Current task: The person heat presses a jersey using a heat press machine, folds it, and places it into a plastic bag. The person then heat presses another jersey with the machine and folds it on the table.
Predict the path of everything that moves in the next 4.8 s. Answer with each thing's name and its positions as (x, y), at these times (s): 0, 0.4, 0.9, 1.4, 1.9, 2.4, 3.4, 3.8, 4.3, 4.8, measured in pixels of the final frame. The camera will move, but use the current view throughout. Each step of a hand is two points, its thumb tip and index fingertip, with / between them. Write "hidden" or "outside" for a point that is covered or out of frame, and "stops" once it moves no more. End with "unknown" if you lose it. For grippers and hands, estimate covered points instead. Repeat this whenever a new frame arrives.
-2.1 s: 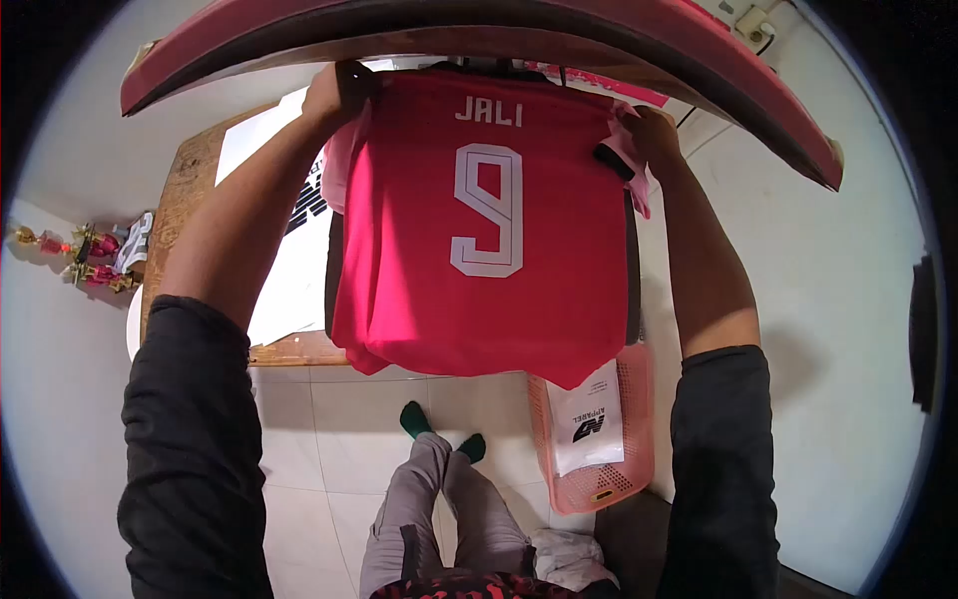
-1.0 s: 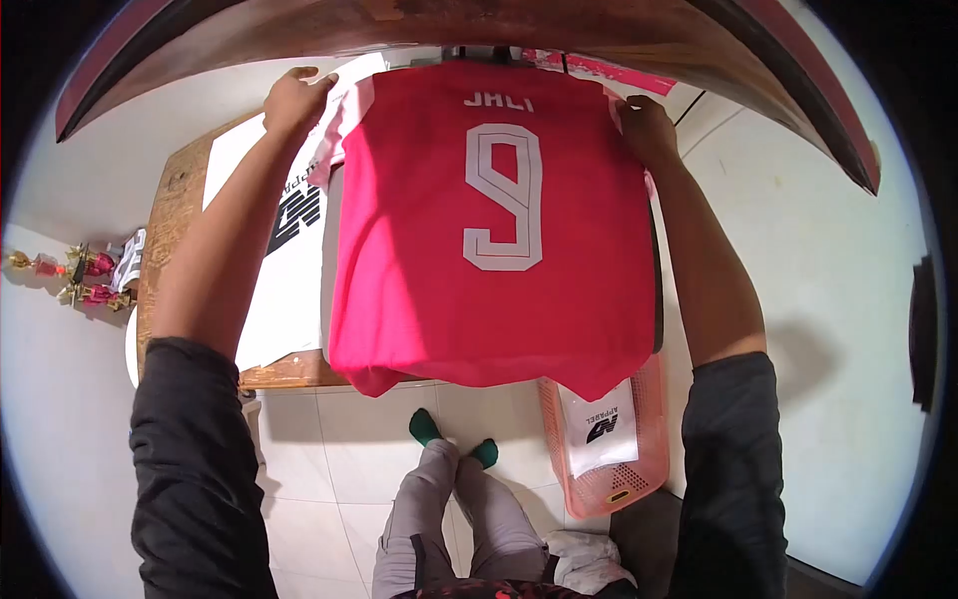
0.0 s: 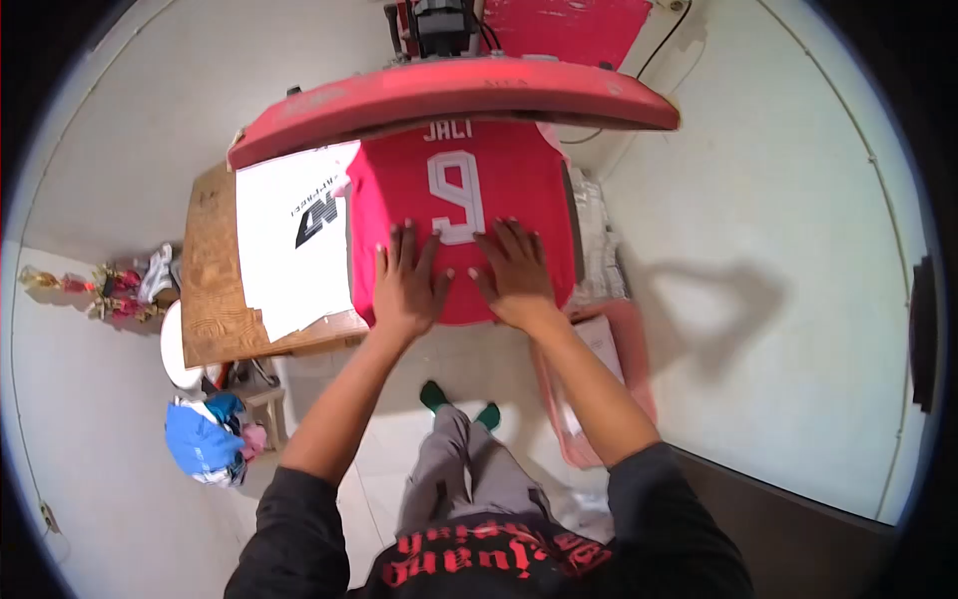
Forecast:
pink number 9 jersey: (461, 217) (461, 224) (463, 246) (461, 233) (460, 230) (464, 273) stops
red heat press lid with handle: (455, 93) (455, 93) (455, 93) (455, 93) (455, 93) (455, 93) (440, 68) (436, 62) (429, 23) (444, 37)
left hand: (443, 266)/(431, 226) (374, 306)/(344, 305) (361, 314)/(360, 320) (440, 327)/(435, 278) (455, 321)/(454, 270) (454, 285)/(445, 219) unknown
right hand: (479, 267)/(481, 230) (565, 298)/(587, 283) (573, 290)/(571, 295) (511, 311)/(511, 274) (492, 312)/(497, 274) (503, 265)/(500, 205) unknown

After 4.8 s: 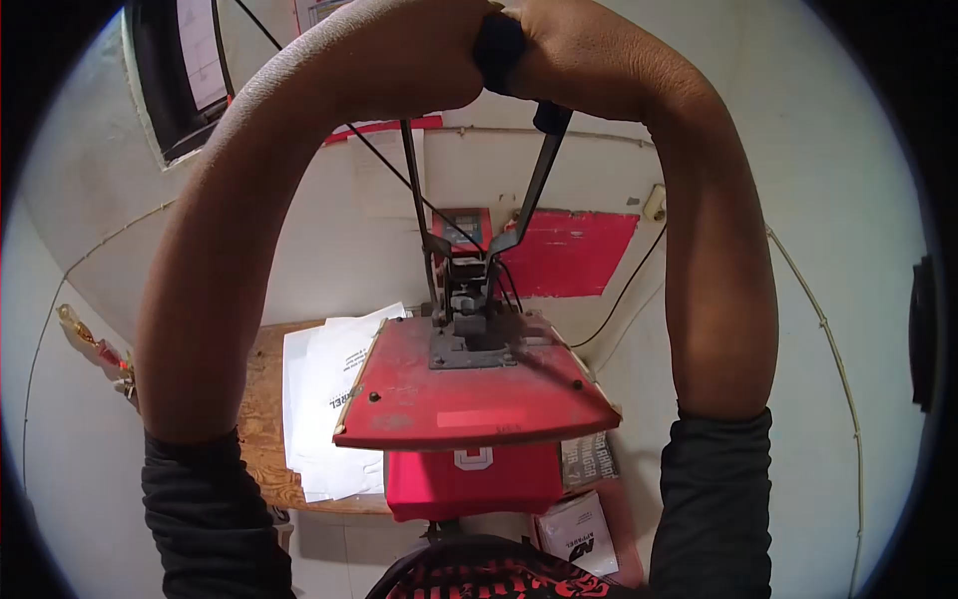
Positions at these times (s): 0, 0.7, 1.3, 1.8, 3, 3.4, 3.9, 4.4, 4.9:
red heat press lid with handle: (473, 382) (476, 445) (482, 481) (480, 474) (480, 492) (474, 479) (469, 455) (470, 440) (470, 451)
left hand: (449, 76)/(456, 68) (482, 424)/(477, 381) (486, 506)/(472, 501) (486, 525)/(479, 521) (480, 521)/(480, 511) (468, 543)/(464, 516) (467, 516)/(475, 505) (473, 494)/(469, 486) (482, 493)/(493, 483)
right hand: (485, 48)/(517, 83) (540, 405)/(546, 384) (512, 499)/(514, 489) (503, 512)/(498, 498) (497, 511)/(493, 505) (493, 521)/(490, 515) (476, 484)/(479, 472) (464, 500)/(478, 488) (468, 496)/(474, 487)

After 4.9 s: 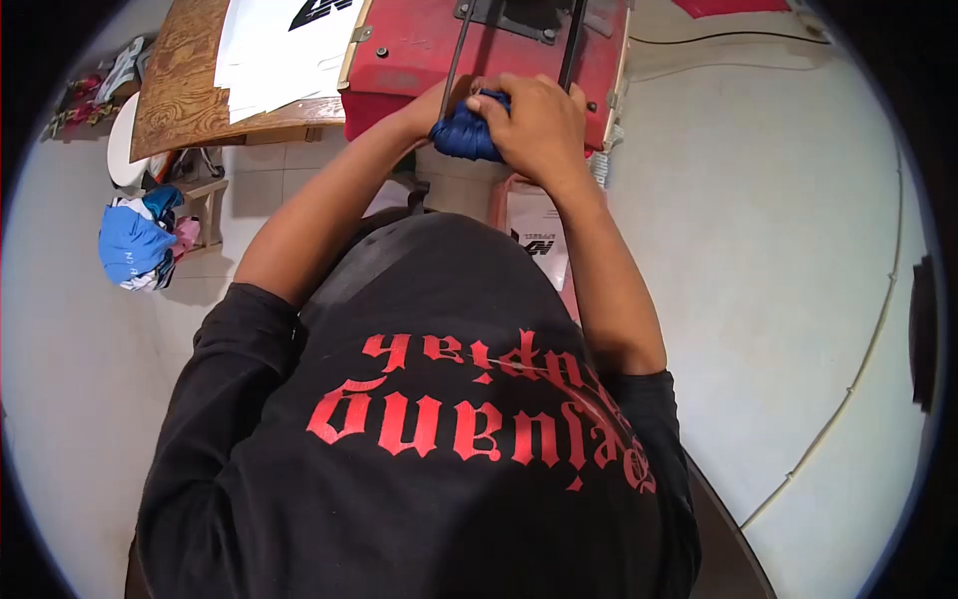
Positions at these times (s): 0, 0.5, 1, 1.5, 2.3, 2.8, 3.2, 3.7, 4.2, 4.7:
red heat press lid with handle: (486, 54) (489, 65) (496, 85) (492, 66) (501, 27) (501, 30) (510, 36) (508, 47) (533, 84) (582, 34)
left hand: (490, 110)/(508, 104) (476, 122)/(471, 98) (476, 141)/(474, 118) (464, 160)/(472, 149) (474, 131)/(517, 75) (480, 138)/(532, 74) (473, 122)/(519, 71) (482, 114)/(534, 59) outside unknown
right hand: (476, 97)/(486, 92) (490, 108)/(491, 96) (555, 70)/(557, 51) (495, 142)/(501, 118) (503, 152)/(512, 90) (504, 150)/(525, 86) (505, 146)/(518, 88) (516, 127)/(531, 65) (716, 18)/outside unknown

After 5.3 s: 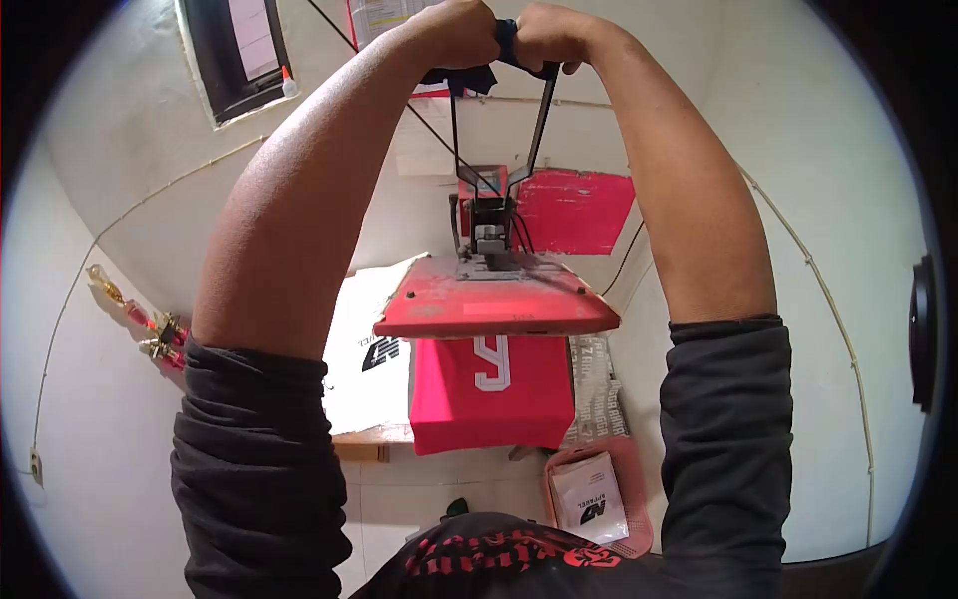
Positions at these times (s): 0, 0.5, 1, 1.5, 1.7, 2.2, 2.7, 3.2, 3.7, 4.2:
pink number 9 jersey: (491, 389) (491, 389) (491, 389) (491, 389) (491, 389) (491, 389) (491, 362) (489, 362) (486, 397) (364, 470)
left hand: (484, 52)/(470, 52) (487, 34)/(484, 37) (476, 51)/outside (511, 229)/(509, 208) (502, 374)/(499, 354) (459, 367)/(462, 351) (435, 274)/(432, 260) (445, 284)/(434, 283) (406, 419)/(406, 419) (223, 443)/(228, 436)
right hand: (529, 63)/(530, 64) (517, 41)/(524, 45) (512, 19)/outside (562, 258)/(543, 221) (544, 364)/(535, 347) (532, 372)/(528, 347) (535, 280)/(540, 270) (541, 286)/(548, 281) (558, 386)/(562, 380) (362, 478)/(368, 470)

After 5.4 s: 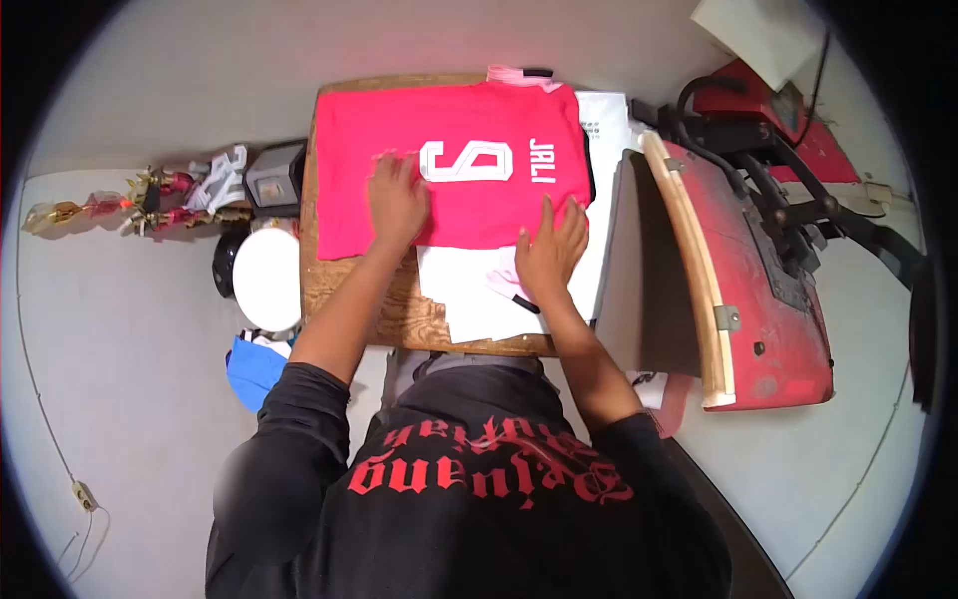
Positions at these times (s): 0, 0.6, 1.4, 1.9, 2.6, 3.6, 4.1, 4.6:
pink number 9 jersey: (449, 165) (410, 194) (412, 209) (416, 198) (403, 164) (415, 159) (419, 180) (409, 161)
left hand: (424, 180)/(413, 154) (371, 246)/(363, 215) (487, 289)/(489, 295) (317, 267)/(313, 249) (312, 200)/(312, 196) (312, 211)/(294, 190) (312, 232)/(304, 204) (332, 195)/(326, 169)
right hand: (526, 231)/(553, 196) (492, 306)/(501, 281) (506, 315)/(503, 302) (521, 298)/(512, 288) (523, 163)/(521, 154) (543, 212)/(567, 191) (561, 247)/(580, 223) (532, 150)/(537, 136)

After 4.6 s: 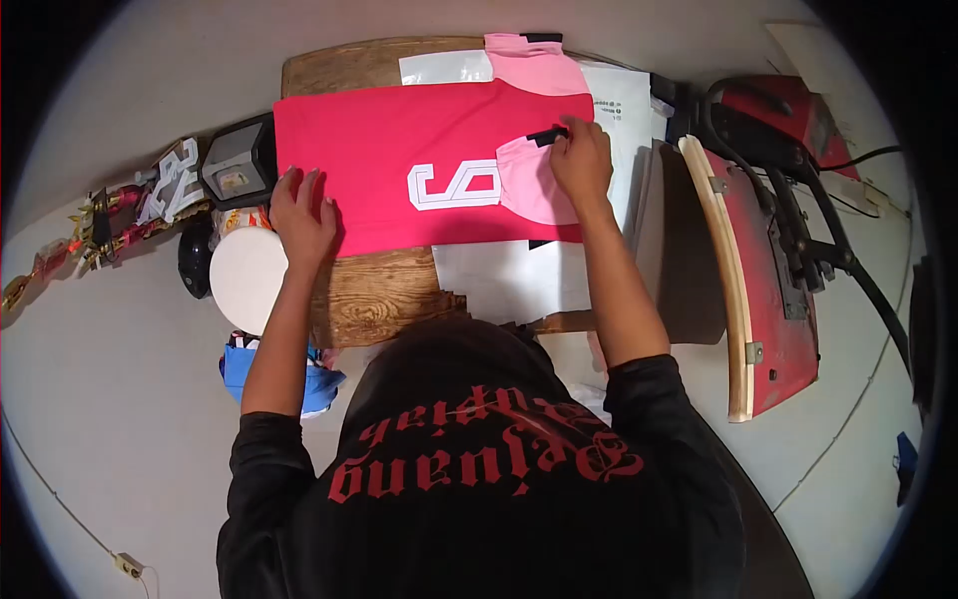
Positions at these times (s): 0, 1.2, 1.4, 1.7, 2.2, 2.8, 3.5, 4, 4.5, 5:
pink number 9 jersey: (434, 165) (437, 180) (440, 188) (435, 190) (432, 181) (423, 178) (417, 227) (417, 221) (376, 236) (383, 241)
left hand: (326, 198)/(315, 168) (288, 185)/(293, 169) (296, 192)/(293, 178) (288, 191)/(287, 176) (276, 145)/(269, 153) (345, 187)/(329, 153) (421, 326)/(378, 314) (412, 328)/(388, 297) (392, 345)/(374, 309) (355, 350)/(339, 341)
right hand: (560, 137)/(565, 120) (577, 176)/(570, 164) (568, 222)/(559, 208) (571, 228)/(563, 220) (580, 128)/(589, 129) (487, 169)/(521, 142) (427, 144)/(395, 120) (375, 149)/(375, 109) (393, 226)/(400, 193) (443, 333)/(462, 321)

